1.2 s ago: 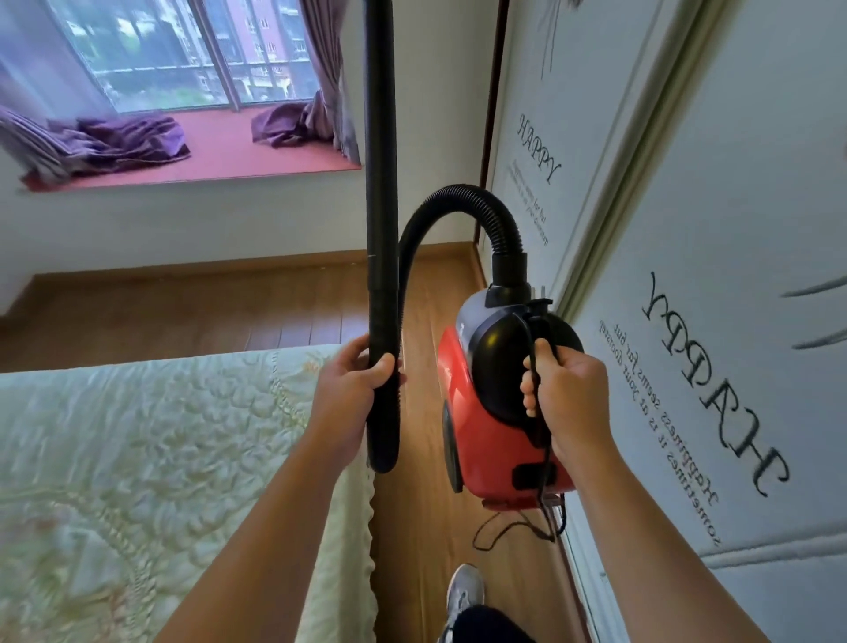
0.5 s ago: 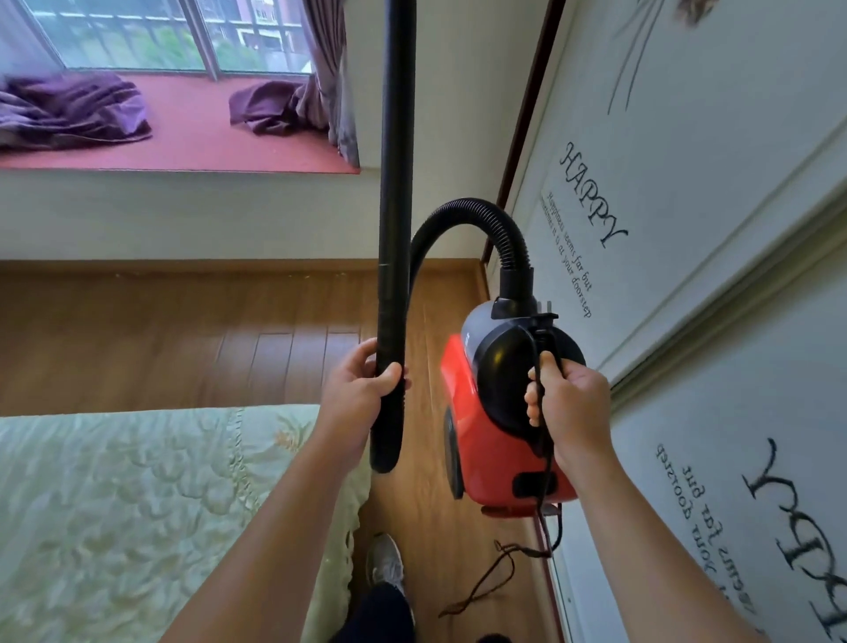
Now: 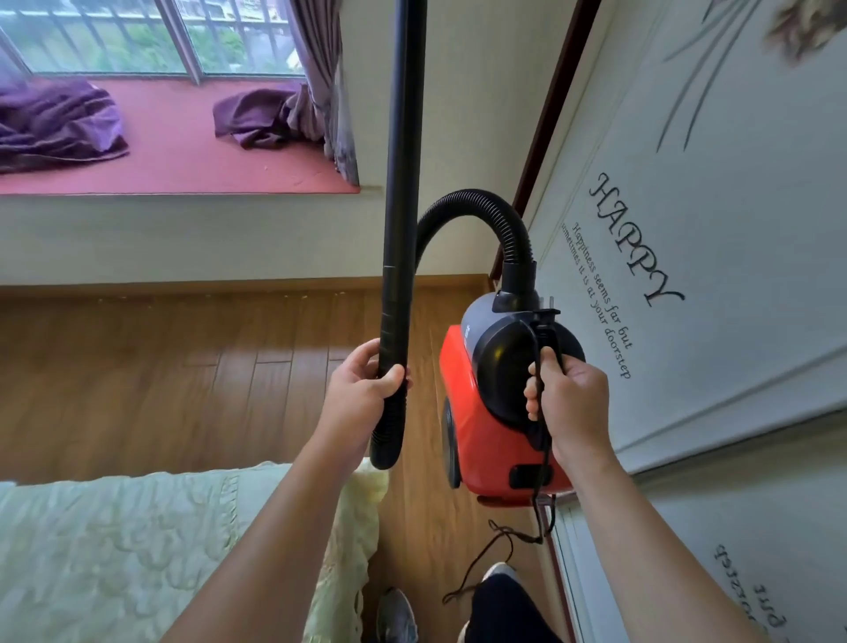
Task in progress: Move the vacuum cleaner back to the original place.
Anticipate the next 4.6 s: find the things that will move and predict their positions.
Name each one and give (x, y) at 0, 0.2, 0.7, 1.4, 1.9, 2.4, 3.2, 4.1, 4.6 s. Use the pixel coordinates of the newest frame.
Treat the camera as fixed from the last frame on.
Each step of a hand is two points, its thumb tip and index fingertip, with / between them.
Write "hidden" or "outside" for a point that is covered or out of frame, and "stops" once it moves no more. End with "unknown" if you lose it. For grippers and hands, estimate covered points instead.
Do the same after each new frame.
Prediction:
red and black canister vacuum cleaner with hose: (502, 398) (508, 346) (530, 276) (479, 259) (471, 287) (457, 316) (457, 336) (459, 344) (459, 344)
left hand: (400, 373)/(401, 346) (413, 334)/(410, 308) (448, 272)/(442, 253) (430, 256)/(427, 247) (434, 292)/(430, 286) (430, 323)/(426, 321) (433, 341)/(430, 338) (437, 352)/(435, 352) (438, 347)/(435, 349)
right hand: (544, 349)/(528, 376) (545, 300)/(529, 324) (548, 241)/(538, 263) (498, 236)/(488, 248) (480, 267)/(473, 278) (467, 300)/(461, 308) (465, 320)/(460, 328) (468, 329)/(462, 335) (467, 329)/(462, 334)

